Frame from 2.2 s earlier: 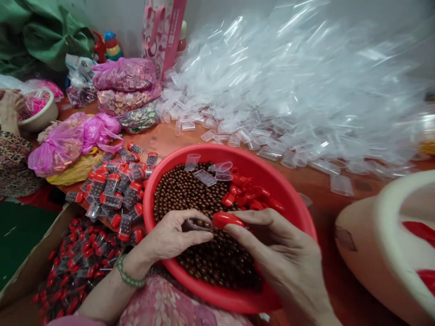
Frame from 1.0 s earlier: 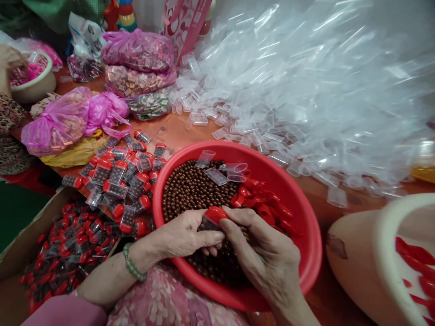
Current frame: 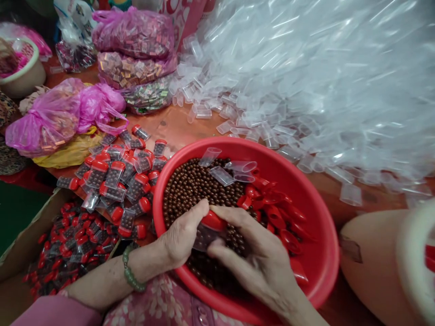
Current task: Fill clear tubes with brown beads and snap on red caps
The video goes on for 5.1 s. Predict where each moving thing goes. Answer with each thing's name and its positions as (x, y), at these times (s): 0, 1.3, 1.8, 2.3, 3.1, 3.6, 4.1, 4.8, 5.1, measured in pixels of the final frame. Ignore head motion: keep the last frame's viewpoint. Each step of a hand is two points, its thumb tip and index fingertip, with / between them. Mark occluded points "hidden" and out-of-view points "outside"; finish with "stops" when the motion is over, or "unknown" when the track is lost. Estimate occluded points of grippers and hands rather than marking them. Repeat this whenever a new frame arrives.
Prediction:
clear plastic tube: (207, 237) (203, 241) hidden hidden (125, 172) stops
red cap: (213, 221) (209, 229) (194, 216) (168, 201) (134, 182) stops
clear plastic tube: (222, 176) (222, 176) (222, 176) (219, 170) (196, 206) (211, 215) (217, 221) (209, 207) (208, 212)
left hand: (203, 197)/(218, 232) (215, 212)/(222, 239) (192, 210)/(202, 206) (154, 178)/(144, 155) (180, 201)/(193, 183) (220, 222)/(231, 205) (217, 219)/(225, 211) (220, 214)/(219, 211) (225, 221)/(224, 220)
right hand: (205, 240)/(205, 212) (193, 247)/(204, 212) (204, 239)/(207, 198) (217, 179)/(219, 172) (202, 219)/(188, 208) (220, 225)/(208, 214) (250, 217)/(237, 200) (241, 201)/(240, 201) (240, 203)/(236, 199)

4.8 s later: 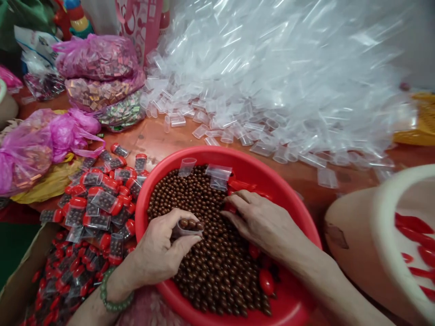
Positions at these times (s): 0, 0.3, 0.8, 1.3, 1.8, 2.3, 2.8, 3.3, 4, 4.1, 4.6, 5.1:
clear plastic tube: (188, 229) (187, 237) (179, 232) (178, 232) (175, 227) (164, 219) (171, 229) (175, 225) (166, 231) (161, 230) (158, 233) (172, 237)
red cap: hidden (229, 208) (194, 221) (191, 223) (199, 219) (190, 220) (180, 218) (206, 210) (178, 219) (179, 217) (174, 220) (181, 224)
left hand: (200, 235)/(199, 231) (203, 244)/(203, 242) (208, 238)/(192, 232) (203, 243)/(190, 236) (198, 235)/(187, 230) (189, 221)/(176, 220) (207, 238)/(195, 230) (200, 234)/(189, 228) (204, 239)/(203, 229) (204, 241)/(203, 234) (201, 245)/(207, 245) (197, 250)/(212, 248)
right hand: (226, 209)/(226, 208) (224, 212)/(221, 208) (208, 238)/(197, 223) (203, 235)/(193, 213) (205, 224)/(199, 207) (190, 230)/(188, 217) (190, 224)/(172, 217) (212, 217)/(201, 208) (181, 239)/(172, 217) (175, 253)/(170, 212) (176, 240)/(166, 210) (183, 240)/(166, 215)

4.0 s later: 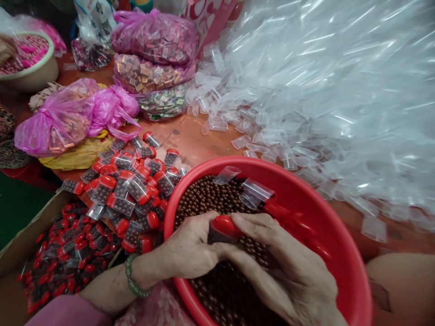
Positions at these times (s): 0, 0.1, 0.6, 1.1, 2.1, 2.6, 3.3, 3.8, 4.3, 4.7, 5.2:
clear plastic tube: (219, 235) (219, 234) (219, 237) (219, 242) (223, 245) (218, 236) (212, 247) (161, 201) (124, 167) stops
red cap: (227, 225) (226, 223) (222, 225) (219, 230) (238, 242) (230, 233) (212, 231) (148, 178) (130, 155) stops
clear plastic tube: (226, 176) (226, 176) (226, 176) (226, 176) (226, 176) (226, 176) (226, 176) (226, 176) (228, 176) (220, 195) (208, 226)
left hand: (258, 255)/(250, 243) (266, 259)/(254, 249) (277, 266)/(265, 264) (235, 263)/(255, 265) (244, 265)/(240, 267) (264, 267)/(248, 258) (215, 223)/(222, 228) (150, 177)/(159, 184) (192, 204)/(194, 182) (192, 211)/(205, 193) (198, 219)/(210, 193)
right hand: (225, 248)/(228, 223) (214, 259)/(225, 217) (213, 246)/(224, 213) (218, 247)/(211, 217) (235, 246)/(223, 232) (207, 266)/(231, 213) (202, 248)/(214, 214) (253, 201)/(240, 196) (216, 177)/(230, 165) (213, 207)/(200, 209) (206, 240)/(194, 217)

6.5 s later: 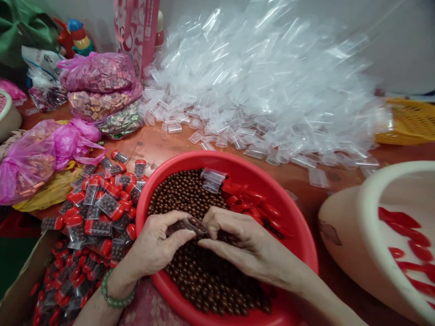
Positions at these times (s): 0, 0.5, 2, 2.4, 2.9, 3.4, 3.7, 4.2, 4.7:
clear plastic tube: (187, 227) (187, 232) (179, 218) (176, 214) (172, 216) (171, 220) stops
red cap: hidden hidden (207, 208) (204, 218) (201, 220) (190, 219) (191, 227) hidden hidden
left hand: (197, 233)/(201, 231) (196, 241)/(199, 237) (198, 231)/(192, 213) (197, 224)/(191, 207) (195, 223)/(184, 215) (197, 230)/(188, 224) (199, 240)/(189, 238) (179, 250)/(191, 218) (180, 242)/(193, 217)
right hand: (202, 239)/(219, 247) (196, 240)/(199, 238) (221, 218)/(223, 209) (217, 218)/(214, 217) (216, 221)/(215, 221) (202, 235)/(191, 221) (211, 230)/(187, 228) (198, 227)/(194, 234) (199, 225)/(196, 234)

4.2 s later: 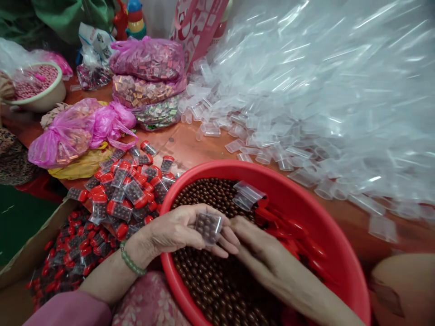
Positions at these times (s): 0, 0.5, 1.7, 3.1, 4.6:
red cap: hidden hidden hidden (216, 216) (175, 221)
left hand: (210, 254)/(228, 226) (211, 247)/(230, 225) (230, 248)/(212, 257) (228, 234)/(216, 245) (173, 207)/(179, 225)
right hand: (227, 237)/(220, 242) (230, 236)/(222, 243) (207, 219)/(201, 222) (219, 220)/(208, 209) (209, 220)/(204, 196)

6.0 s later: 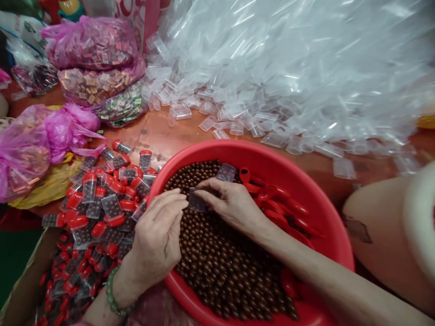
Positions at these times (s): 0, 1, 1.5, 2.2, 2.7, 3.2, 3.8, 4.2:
clear plastic tube: (197, 200) (201, 241) (195, 232) (194, 218) (191, 220) (197, 222) (202, 230) (202, 228)
red cap: hidden hidden (258, 187) (228, 224) (225, 235) (220, 233) (215, 218) (222, 214)
left hand: (174, 214)/(190, 203) (204, 241)/(219, 222) (210, 238)/(216, 230) (223, 229)/(213, 213) (215, 231)/(212, 224) (219, 238)/(214, 227) (232, 244)/(223, 238) (233, 240)/(219, 231)
right hand: (196, 192)/(194, 195) (194, 219)/(197, 229) (271, 198)/(256, 194) (253, 231)/(229, 222) (237, 247)/(238, 249) (220, 241)/(209, 237) (221, 224)/(206, 220) (231, 218)/(217, 211)

